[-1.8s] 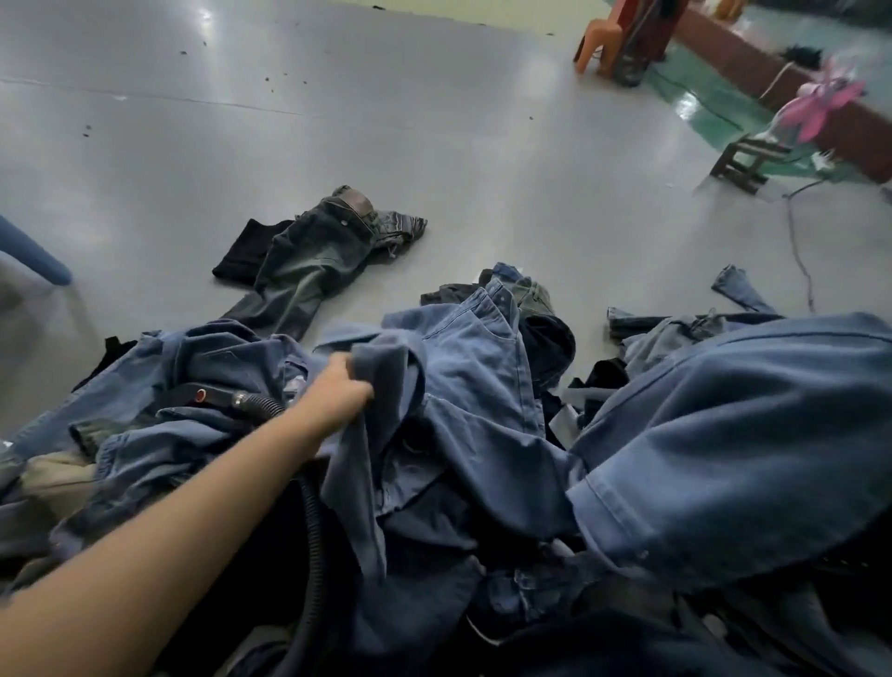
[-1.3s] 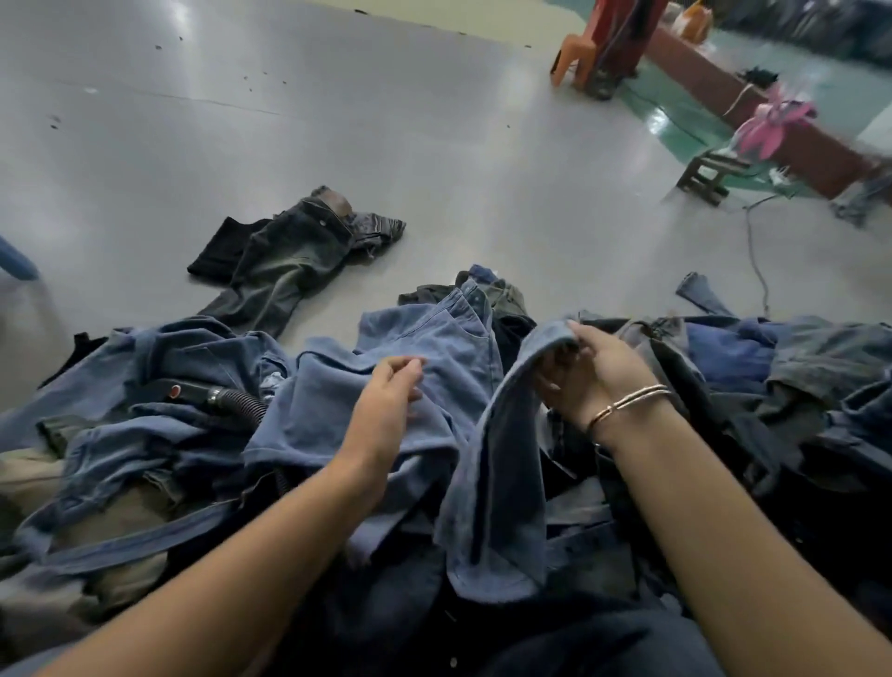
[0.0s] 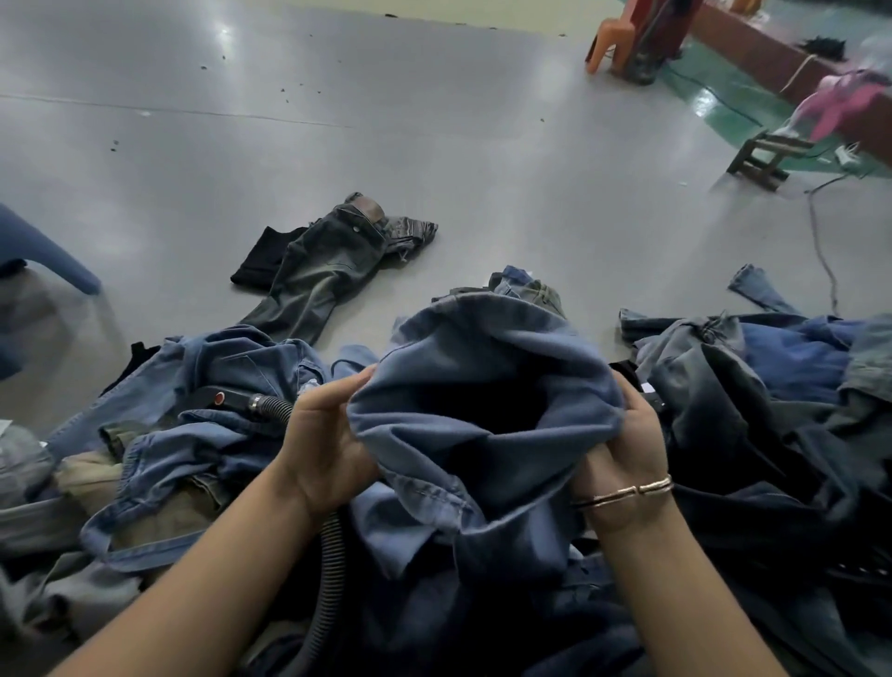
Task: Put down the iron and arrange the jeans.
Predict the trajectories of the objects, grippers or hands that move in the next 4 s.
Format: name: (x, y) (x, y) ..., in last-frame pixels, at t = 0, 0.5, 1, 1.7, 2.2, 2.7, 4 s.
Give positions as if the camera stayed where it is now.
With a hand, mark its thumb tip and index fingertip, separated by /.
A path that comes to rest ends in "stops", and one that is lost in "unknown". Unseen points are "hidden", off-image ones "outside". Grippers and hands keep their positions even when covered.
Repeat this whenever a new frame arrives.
light blue wide-leg jeans: hidden hidden (455, 420) (457, 389) (453, 380) (447, 384) (447, 409)

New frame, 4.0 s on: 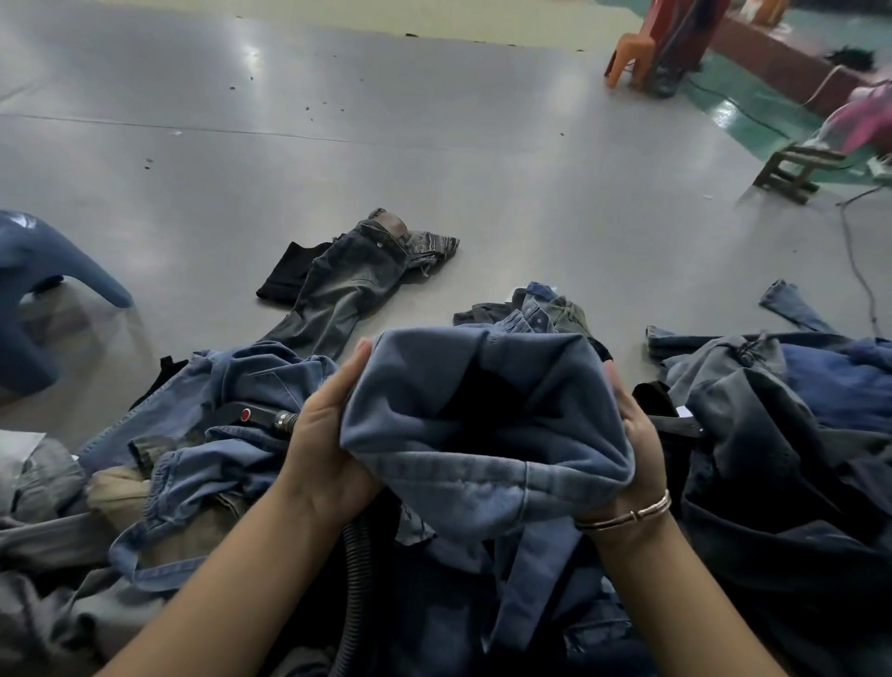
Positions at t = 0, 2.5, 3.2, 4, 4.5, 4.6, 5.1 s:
light blue wide-leg jeans: (488, 440) outside (768, 525) stops
dark inside-out jeans with pale pockets: hidden (542, 549) (509, 508) (466, 475) (435, 357) (447, 330) (451, 353)
left hand: (391, 356)/(455, 370) outside (541, 567)/(546, 544) (435, 609)/(447, 580) (421, 262)/(411, 261) (444, 239)/(432, 248) (389, 533)/(375, 541)
right hand: (582, 366)/(527, 360) outside outside/(652, 664) (542, 658)/(526, 567) (465, 521)/(485, 484) (452, 441)/(481, 414) (525, 518)/(530, 520)

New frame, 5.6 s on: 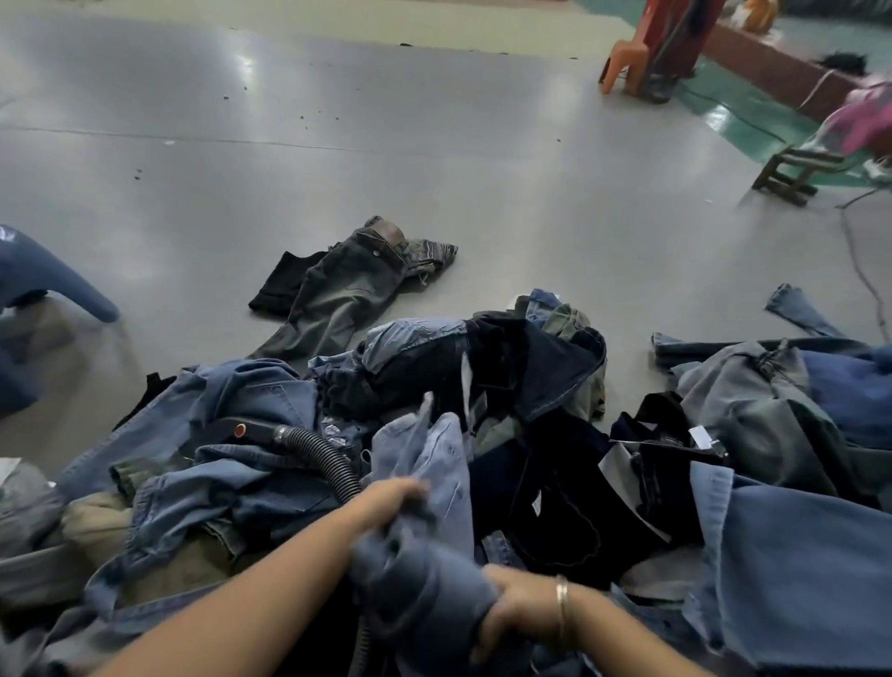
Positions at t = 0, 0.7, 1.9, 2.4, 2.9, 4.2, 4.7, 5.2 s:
light blue elastic-waist jeans: (425, 537) (428, 407) (399, 494) (394, 506) (372, 506) (548, 475) (545, 468) (516, 442)
left hand: (427, 485)/(433, 498) (429, 420)/(443, 408) (103, 422)/(107, 420) (381, 481)/(373, 445) (455, 541)/(441, 483) (469, 405)/(506, 418) (503, 418)/(521, 430) (457, 405)/(488, 372)
right hand: (474, 658)/(440, 639) (459, 387)/(447, 389) (513, 572)/(503, 500) (443, 572)/(435, 529) (490, 450)/(486, 468) unknown

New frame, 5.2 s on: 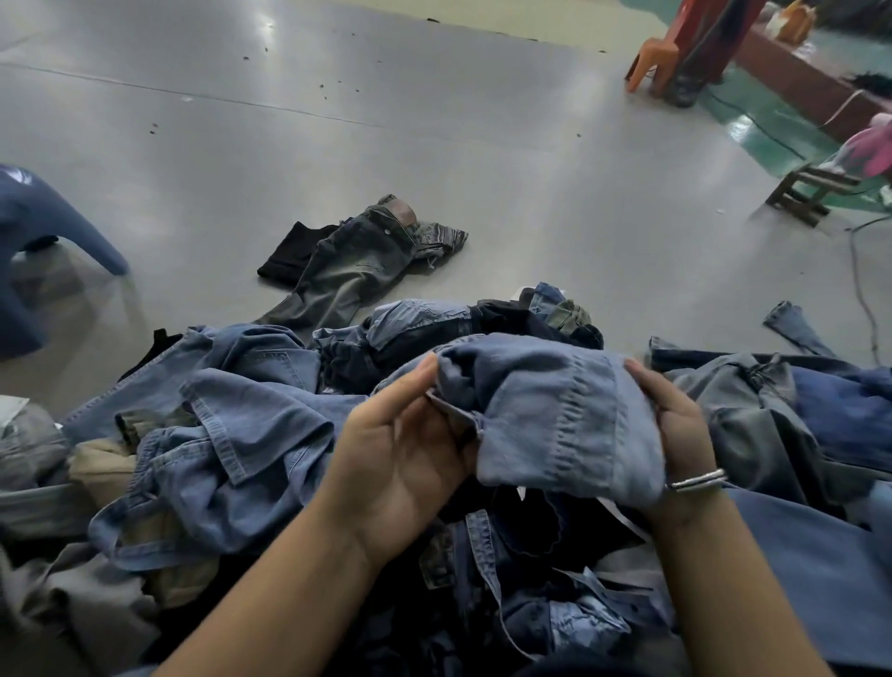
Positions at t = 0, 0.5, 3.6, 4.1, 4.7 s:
light blue elastic-waist jeans: (516, 419) (517, 419) (488, 407) (482, 500) (495, 500)
left hand: (468, 377)/(496, 352) (482, 432)/(507, 365) (457, 385)/(476, 348) (515, 416)/(545, 423) (501, 406)/(540, 418)
right hand: (600, 355)/(563, 364) (646, 344)/(609, 332) (663, 342)/(613, 342) (493, 444)/(496, 427) (525, 430)/(525, 373)

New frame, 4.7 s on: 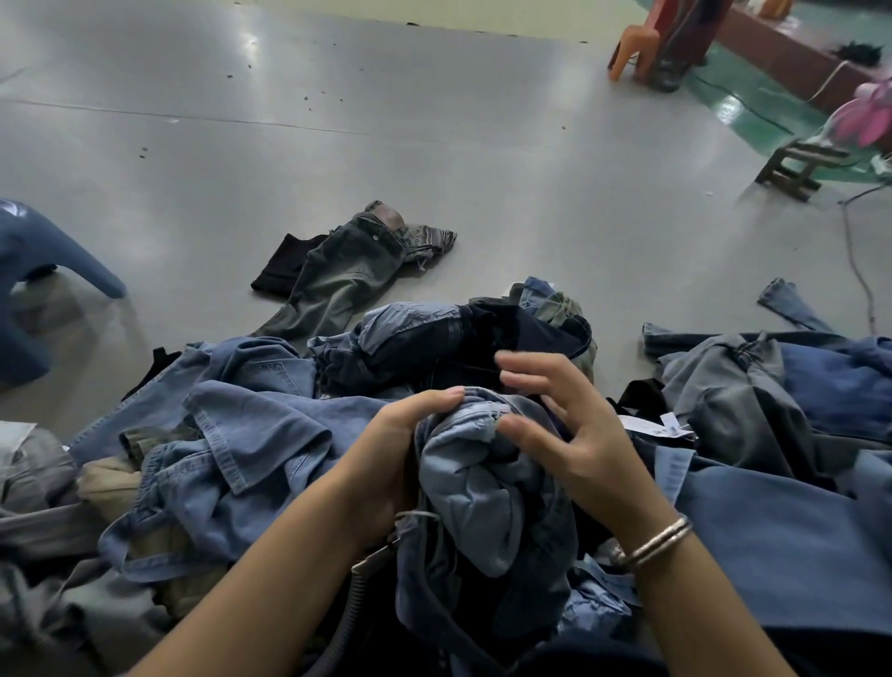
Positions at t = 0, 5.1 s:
light blue elastic-waist jeans: (467, 489) (547, 389)
left hand: (469, 399)/(508, 408) (436, 405)/(468, 451)
right hand: (489, 419)/(487, 366) (684, 318)/(625, 335)

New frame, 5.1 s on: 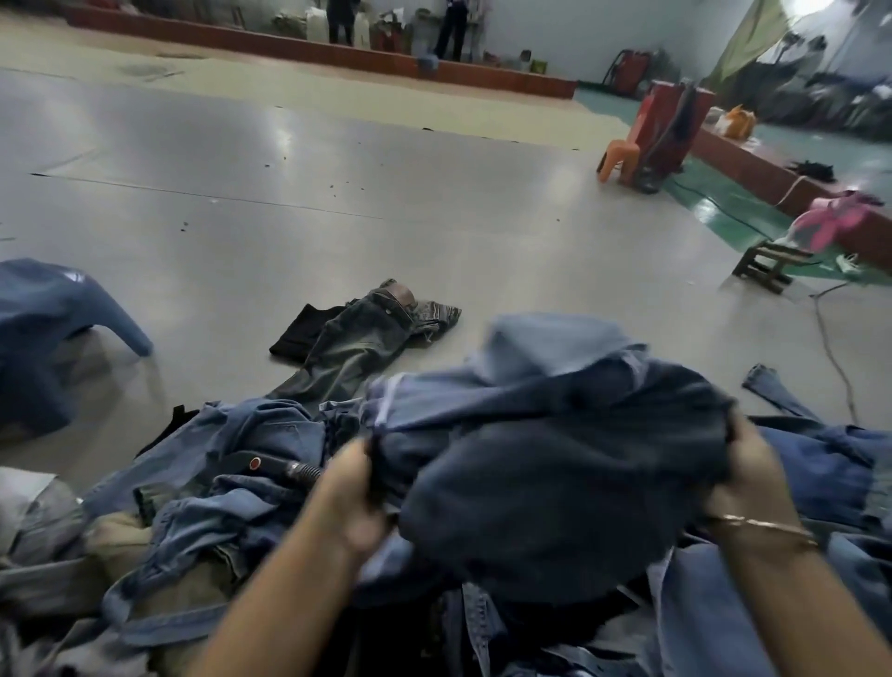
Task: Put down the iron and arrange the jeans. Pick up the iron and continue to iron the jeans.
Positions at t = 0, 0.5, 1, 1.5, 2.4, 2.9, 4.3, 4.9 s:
light blue elastic-waist jeans: (544, 461) (473, 530) (492, 535) (433, 511) (497, 514) (451, 538) (452, 516) (443, 538)
black steam iron with hose: (256, 463) (256, 463) (256, 463) (256, 463) (324, 413) (578, 480) (568, 466) (511, 488)
left hand: (453, 470)/(480, 510) (454, 427)/(455, 424) (448, 479)/(433, 431) (301, 500)/(290, 511) (405, 502)/(386, 487) (540, 624)/(524, 624) (404, 438)/(428, 436) (433, 496)/(450, 461)
right hand: (658, 404)/(610, 416) (551, 448)/(538, 461) (547, 460)/(564, 409) (444, 481)/(432, 476) (369, 448)/(366, 475) (562, 507)/(575, 518) (541, 505)/(558, 500) (498, 529)/(512, 504)

